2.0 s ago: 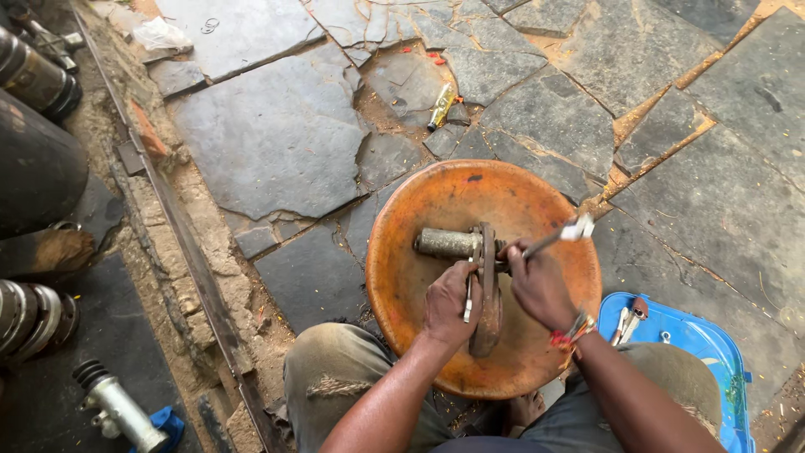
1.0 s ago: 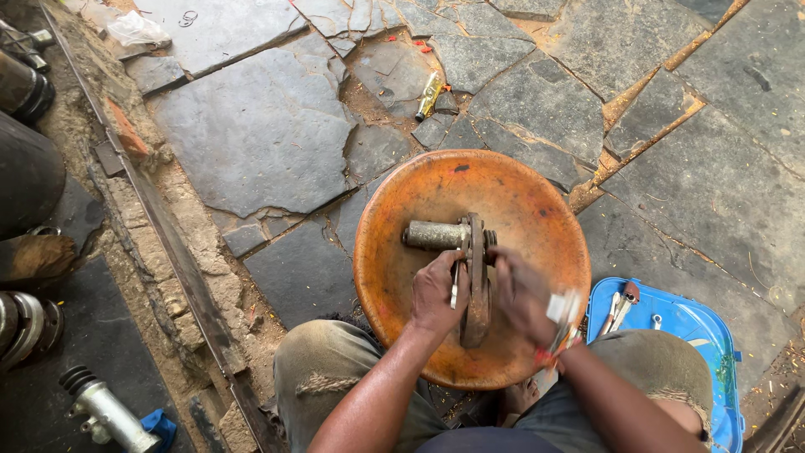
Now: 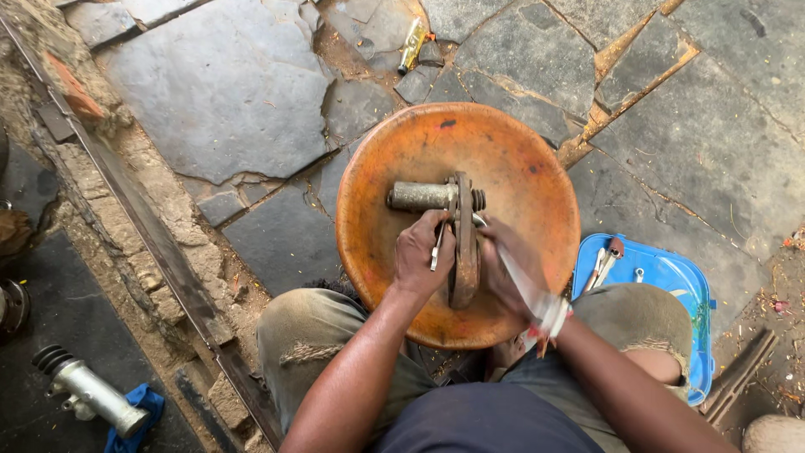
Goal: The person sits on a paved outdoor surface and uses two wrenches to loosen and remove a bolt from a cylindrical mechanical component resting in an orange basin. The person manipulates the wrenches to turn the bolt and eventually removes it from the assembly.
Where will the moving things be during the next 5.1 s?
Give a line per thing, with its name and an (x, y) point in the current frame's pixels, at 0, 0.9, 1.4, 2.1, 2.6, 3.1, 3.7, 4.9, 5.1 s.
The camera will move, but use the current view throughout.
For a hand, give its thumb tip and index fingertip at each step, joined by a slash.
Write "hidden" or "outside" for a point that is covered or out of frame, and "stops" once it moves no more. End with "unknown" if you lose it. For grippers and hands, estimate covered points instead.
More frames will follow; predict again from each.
long offset ring spanner: (517, 276) (506, 288) (502, 290) (513, 171) (512, 278) (506, 155) (521, 241) (503, 152) (508, 188)
right hand: (486, 242)/(485, 226) (484, 267)/(482, 249) (487, 267)/(486, 243) (481, 193)/(480, 209) (487, 238)/(483, 225) (481, 186)/(480, 204) (486, 212)/(483, 211) (478, 187)/(475, 200) (482, 199)/(476, 209)

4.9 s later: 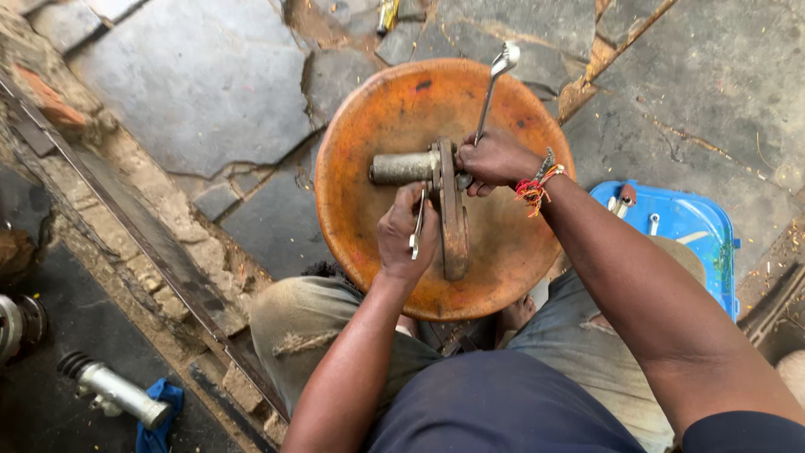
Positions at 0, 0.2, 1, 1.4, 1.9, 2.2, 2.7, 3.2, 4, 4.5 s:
long offset ring spanner: (484, 113) (494, 151) (480, 115) (496, 176) (486, 135) (480, 107) (504, 233) (496, 156) (489, 139) (501, 239)
left hand: (426, 205)/(421, 187) (428, 202)/(420, 179) (428, 207)/(416, 180) (429, 204)/(417, 176) (428, 208)/(413, 179) (430, 208)/(418, 179) (430, 205)/(416, 176) (425, 208)/(409, 178) (430, 206)/(415, 176) (424, 202)/(407, 170)
right hand: (461, 154)/(461, 169) (467, 167)/(463, 177) (461, 157)/(460, 172) (466, 176)/(464, 168) (465, 158)/(468, 162) (460, 157)/(461, 173) (476, 197)/(469, 191) (471, 164)/(467, 168) (465, 162)/(464, 175) (475, 198)/(468, 185)

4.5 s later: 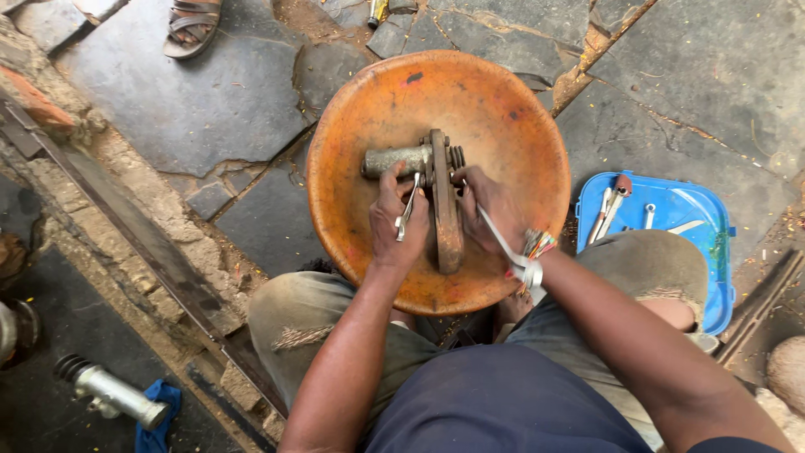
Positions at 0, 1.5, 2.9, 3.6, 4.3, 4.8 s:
long offset ring spanner: (494, 232) (476, 105) (481, 134) (473, 103) (490, 141) (500, 227)
right hand: (468, 191)/(460, 178) (454, 149)/(452, 162) (461, 158)/(461, 168) (455, 148)/(452, 168) (463, 151)/(457, 159) (465, 189)/(459, 181)

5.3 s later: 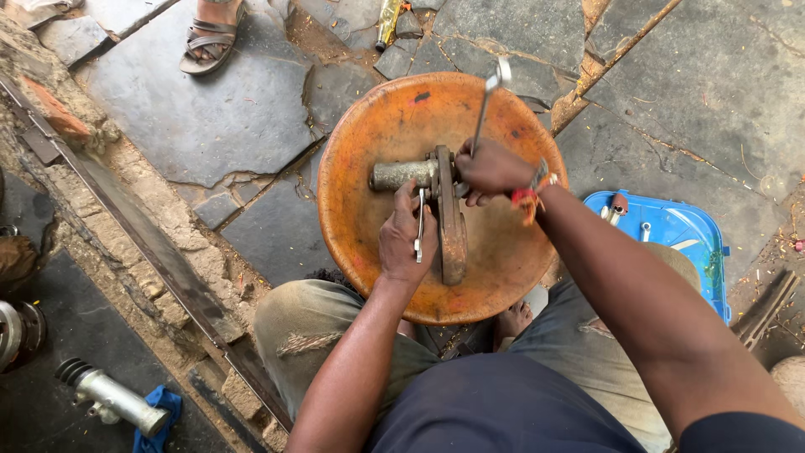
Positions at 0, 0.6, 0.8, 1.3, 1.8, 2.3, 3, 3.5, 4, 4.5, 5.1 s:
long offset ring spanner: (479, 126) (482, 131) (491, 166) (492, 154) (482, 148) (498, 186) (488, 129) (501, 206) (482, 111) (496, 242) (478, 108)
right hand: (461, 159)/(459, 173) (462, 160)/(460, 171) (466, 174)/(462, 175) (466, 167)/(463, 170) (462, 169)/(461, 172) (469, 184)/(469, 172) (466, 159)/(464, 172) (468, 188)/(473, 178) (462, 154)/(464, 178) (469, 218)/(465, 197) (461, 149)/(464, 175)

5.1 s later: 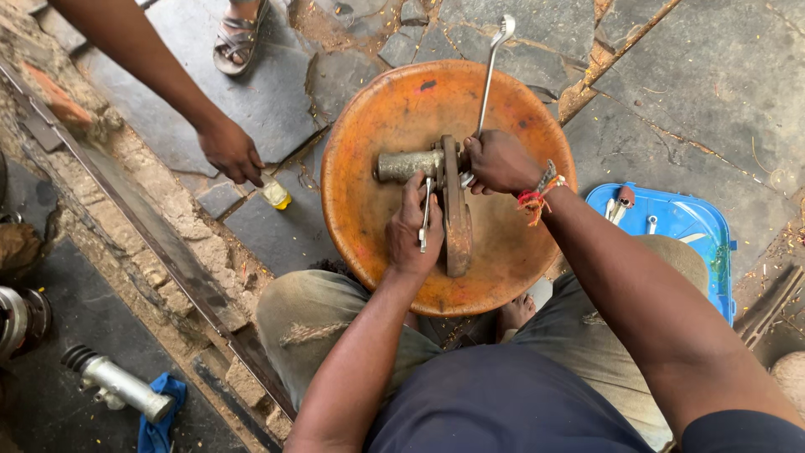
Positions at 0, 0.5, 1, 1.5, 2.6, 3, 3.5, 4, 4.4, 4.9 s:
long offset ring spanner: (485, 97) (512, 219) (484, 101) (498, 246) (507, 187) (509, 120) (486, 248) (492, 102) (502, 175) (482, 101)
right hand: (467, 138)/(470, 165) (481, 195)/(476, 183) (469, 139)/(471, 163) (473, 216)/(474, 199) (478, 185)/(475, 183) (481, 149)/(484, 158) (471, 235)/(474, 222) (476, 115)/(479, 136) (480, 176)/(482, 178) (471, 110)/(473, 136)

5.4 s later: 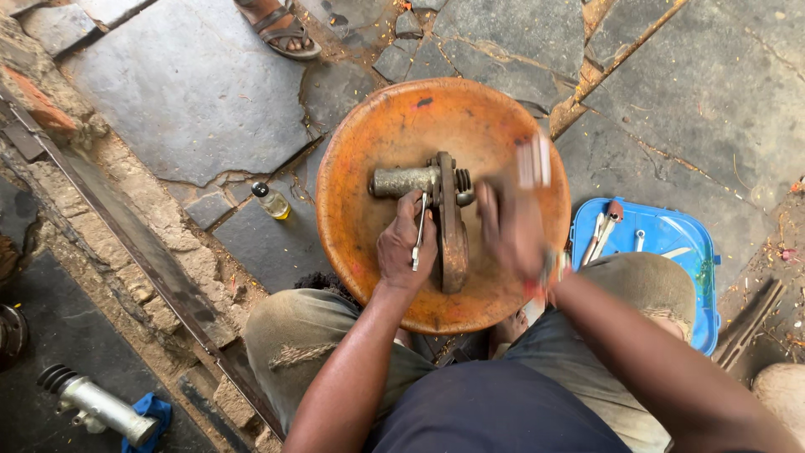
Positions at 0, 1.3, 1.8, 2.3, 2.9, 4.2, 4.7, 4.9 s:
long offset ring spanner: (503, 179) (479, 120) (485, 266) (478, 118) (477, 114) (492, 246) (483, 118) (476, 118)
right hand: (485, 194)/(480, 188) (471, 127)/(472, 151) (484, 265)/(477, 250) (470, 121)/(472, 144) (466, 124)/(471, 136) (487, 254)/(477, 239) (475, 131)/(479, 140) (468, 115)/(470, 138)

